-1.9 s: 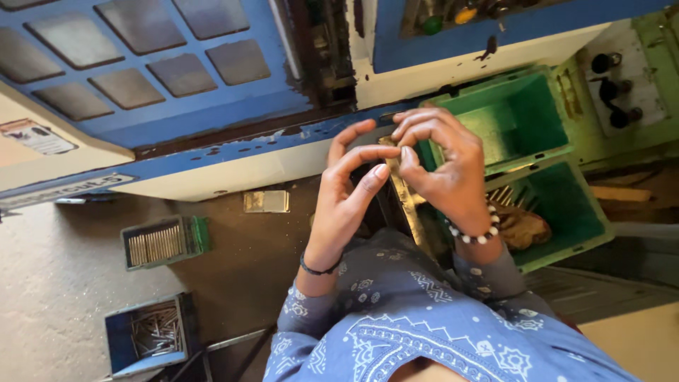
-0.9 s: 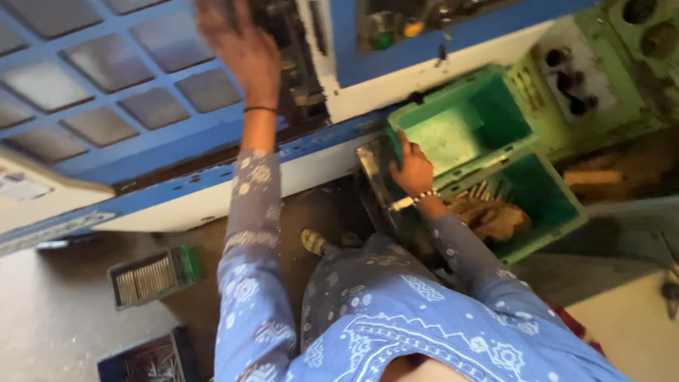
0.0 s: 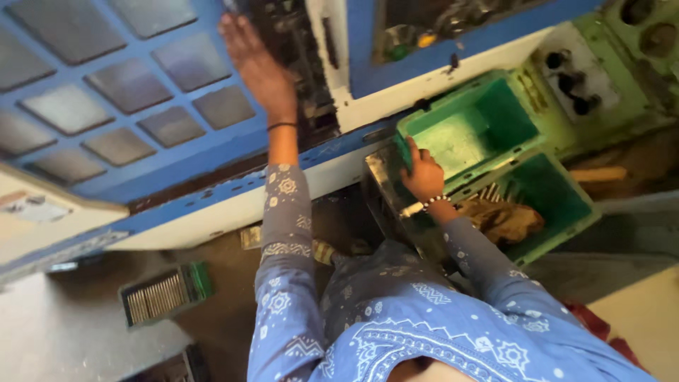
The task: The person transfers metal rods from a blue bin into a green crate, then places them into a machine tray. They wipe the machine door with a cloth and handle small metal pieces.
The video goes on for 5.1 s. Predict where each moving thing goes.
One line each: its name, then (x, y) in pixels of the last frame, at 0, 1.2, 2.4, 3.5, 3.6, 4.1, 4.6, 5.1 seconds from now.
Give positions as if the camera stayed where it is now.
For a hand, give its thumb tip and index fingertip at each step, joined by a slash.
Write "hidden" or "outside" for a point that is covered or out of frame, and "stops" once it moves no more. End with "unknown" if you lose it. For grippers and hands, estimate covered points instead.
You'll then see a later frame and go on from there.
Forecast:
blue sliding machine door with windows: (122, 95) (96, 100) (60, 110) (2, 77) (5, 76) (2, 60) (23, 50) (22, 48)
left hand: (269, 55)/(242, 15) (275, 55)/(258, 19) (151, 101)/(101, 68) (98, 109)/(40, 82) (101, 114)/(43, 88) (94, 118)/(32, 94) (102, 123)/(44, 112) (104, 121)/(42, 112)
right hand: (403, 171)/(410, 136) (414, 173)/(423, 143) (426, 199)/(439, 168) (264, 130)/(264, 126) (232, 95)/(234, 94) (228, 58)/(223, 56) (215, 53)/(217, 51) (210, 61)/(208, 59)

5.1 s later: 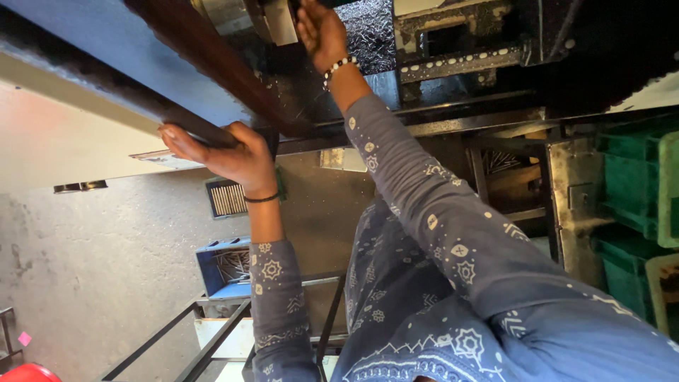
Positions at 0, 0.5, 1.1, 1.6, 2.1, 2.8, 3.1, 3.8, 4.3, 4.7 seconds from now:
blue sliding machine door with windows: (149, 58) (152, 79) (185, 116) (138, 99) (102, 98) (51, 94) (38, 78) (23, 49) outside outside
small metal rod: hidden (384, 124) (450, 188) (449, 189) (449, 186) (408, 171) (419, 178) (424, 173) (425, 168) hidden
left hand: (227, 124)/(170, 129) (223, 118)/(165, 117) (196, 103)/(165, 99) (183, 103)/(170, 100) (189, 108)/(175, 104) (212, 145)/(203, 144) (207, 142)/(192, 137) (156, 102)/(136, 96) (216, 87)/(198, 82) (311, 73)/(268, 45)
right hand: (311, 1)/outside (389, 113)/(383, 113) (447, 200)/(447, 189) (450, 209)/(450, 194) (447, 208)/(447, 193) (410, 191)/(410, 173) (418, 197)/(418, 179) (419, 198)/(421, 179) (419, 196)/(422, 176) (419, 196)/(417, 180)

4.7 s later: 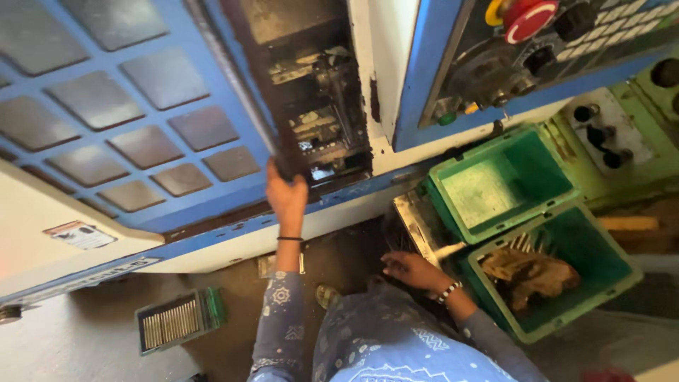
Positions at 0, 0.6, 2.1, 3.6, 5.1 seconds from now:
blue sliding machine door with windows: (138, 122) (172, 129) stops
left hand: (298, 173)/(269, 155) (369, 208)/(363, 184) (376, 244)/(380, 237) (369, 250)/(361, 244) (348, 259)/(349, 248)
right hand: (386, 274)/(384, 261) (378, 248)/(371, 233) (390, 242)/(392, 235) (376, 253)/(375, 245) (376, 259)/(375, 249)

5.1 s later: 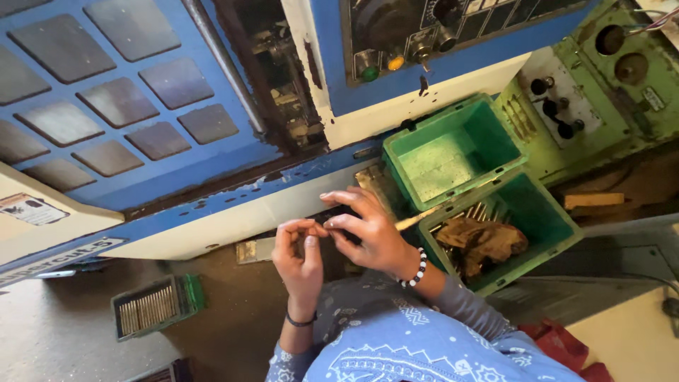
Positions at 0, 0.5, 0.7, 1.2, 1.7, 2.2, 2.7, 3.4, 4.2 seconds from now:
left hand: (310, 234)/(310, 223) (304, 233)/(306, 224) (310, 235)/(311, 226) (306, 224)/(308, 196) (310, 236)/(317, 208) (310, 244)/(323, 215) (351, 203)/(371, 212) (385, 200)/(387, 190) (385, 199)/(380, 200)
right hand: (334, 233)/(331, 223) (326, 238)/(326, 229) (331, 238)/(331, 232) (360, 214)/(355, 205) (362, 231)/(365, 217) (362, 229)/(372, 217) (369, 221)/(373, 190) (364, 215)/(366, 189) (380, 205)/(384, 193)

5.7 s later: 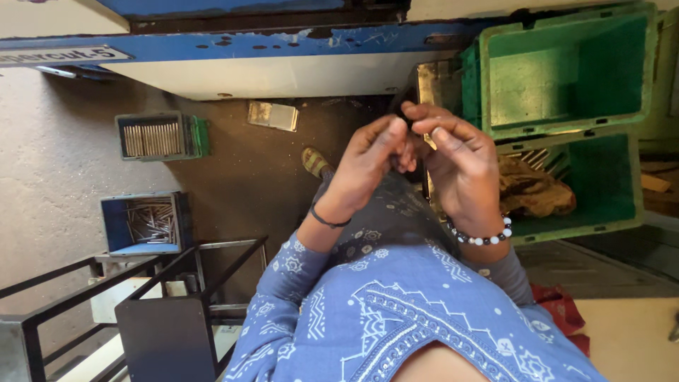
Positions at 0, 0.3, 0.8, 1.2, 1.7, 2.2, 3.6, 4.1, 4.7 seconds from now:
stained tan cloth with red pattern: (533, 191) (533, 191) (533, 191) (533, 191) (551, 160) (511, 183) (466, 171) (468, 84) (427, 142)
left hand: (394, 120)/(402, 144) (353, 94)/(360, 129) (337, 130)/(377, 81) (343, 130)/(299, 70) (388, 150)/(394, 90) (443, 231)/(484, 176) (420, 205)/(450, 40) (464, 144)/(469, 129) (422, 177)/(417, 179)
right hand: (443, 128)/(423, 124) (480, 111)/(451, 98) (449, 108)/(428, 67) (437, 156)/(433, 129) (563, 177)/(573, 172) (519, 140)/(446, 131) (476, 158)/(464, 57) (479, 110)/(469, 71) (415, 131)/(404, 127)

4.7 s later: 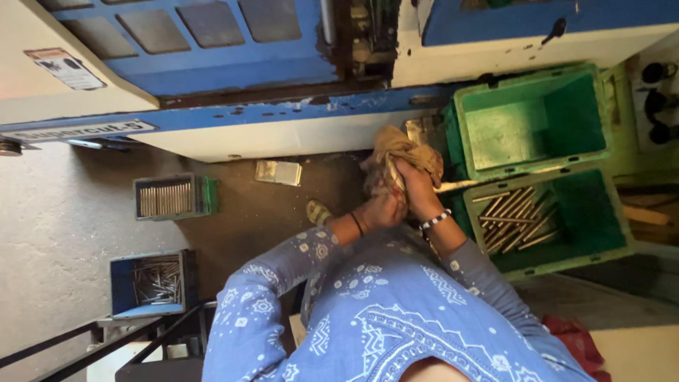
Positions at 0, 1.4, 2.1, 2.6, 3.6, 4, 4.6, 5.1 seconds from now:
stained tan cloth with red pattern: (401, 162) (381, 171) (319, 119) (413, 143) (408, 190) (396, 151) (283, 112) (357, 157)
left hand: (407, 201)/(403, 203) (390, 171)/(403, 126) (321, 117)/(304, 98) (403, 191)/(407, 180) (399, 194)/(392, 162) (392, 162)/(383, 140) (243, 116)/(270, 92) (320, 150)/(343, 136)
right hand: (397, 160)/(388, 157) (441, 116)/(396, 149) (477, 102)/(402, 86) (456, 133)/(450, 108) (411, 134)/(407, 165) (407, 136)/(383, 138) (471, 94)/(394, 90) (336, 242)/(325, 196)

